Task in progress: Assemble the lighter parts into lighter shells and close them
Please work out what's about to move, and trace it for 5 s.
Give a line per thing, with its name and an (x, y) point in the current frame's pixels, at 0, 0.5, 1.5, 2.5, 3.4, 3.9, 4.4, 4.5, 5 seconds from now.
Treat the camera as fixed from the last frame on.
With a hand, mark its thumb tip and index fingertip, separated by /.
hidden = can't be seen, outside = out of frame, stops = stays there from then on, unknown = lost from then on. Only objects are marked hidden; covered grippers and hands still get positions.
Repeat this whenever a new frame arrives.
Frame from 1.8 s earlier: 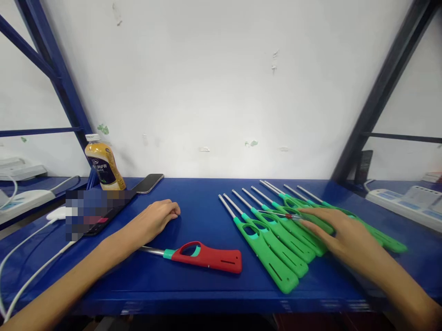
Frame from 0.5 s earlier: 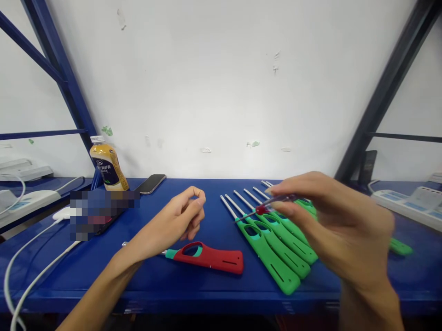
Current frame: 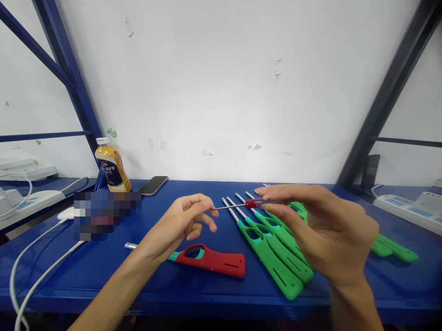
small screwdriver with red translucent handle: (250, 204) (254, 199) (259, 196) (263, 195) (276, 197) (265, 210) (252, 228) stops
left hand: (219, 200)/(212, 211) (215, 198)/(209, 205) (210, 195)/(211, 199) (215, 194)/(211, 202) (230, 212)/(227, 220) (239, 236)/(238, 241) (244, 260)/(241, 268) (244, 261)/(239, 272) (238, 255)/(237, 268)
right hand: (263, 205)/(265, 198) (269, 201)/(275, 193) (279, 197)/(287, 194) (282, 196)/(299, 191) (293, 187)/(304, 178) (273, 196)/(271, 190) (248, 213)/(243, 211) (246, 216)/(240, 214) (245, 215)/(241, 217)

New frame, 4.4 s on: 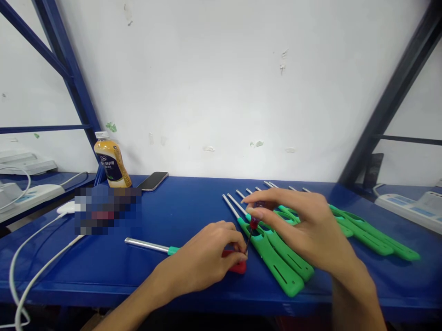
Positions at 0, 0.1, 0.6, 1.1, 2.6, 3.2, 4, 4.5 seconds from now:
small screwdriver with red translucent handle: (253, 224) (251, 226) (251, 226) (248, 227) (248, 229) (252, 229) (258, 224) (251, 235)
right hand: (250, 210)/(245, 207) (248, 212)/(242, 211) (247, 212)/(243, 214) (244, 215)/(241, 219) (245, 210)/(249, 217) (248, 210)/(248, 224) (243, 227)/(252, 235) (247, 215)/(250, 229)

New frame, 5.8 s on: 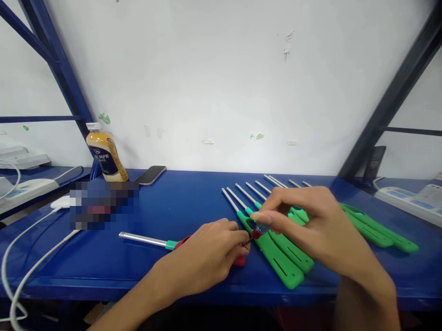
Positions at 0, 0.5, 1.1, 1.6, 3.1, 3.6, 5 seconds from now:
red long-neck lighter: (204, 251) (205, 251) (204, 251) (204, 251) (206, 251) (205, 251) (193, 252)
right hand: (250, 213)/(264, 230) (253, 212)/(251, 218) (251, 212)/(254, 219) (252, 214)/(248, 216) (248, 217)/(251, 221) (253, 209)/(252, 224) (259, 209)/(261, 217)

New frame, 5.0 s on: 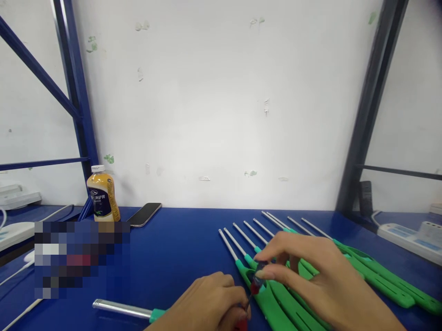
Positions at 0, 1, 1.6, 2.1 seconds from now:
small screwdriver with red translucent handle: (255, 287) (261, 273) (312, 249) (420, 236)
red long-neck lighter: (185, 324) (214, 319) (229, 291) (237, 295)
left hand: (239, 312)/(239, 330) outside/(240, 315) (236, 329)/outside outside/(325, 296)
right hand: (257, 266)/(260, 275) (240, 276)/(274, 286) (317, 225)/(332, 241) outside

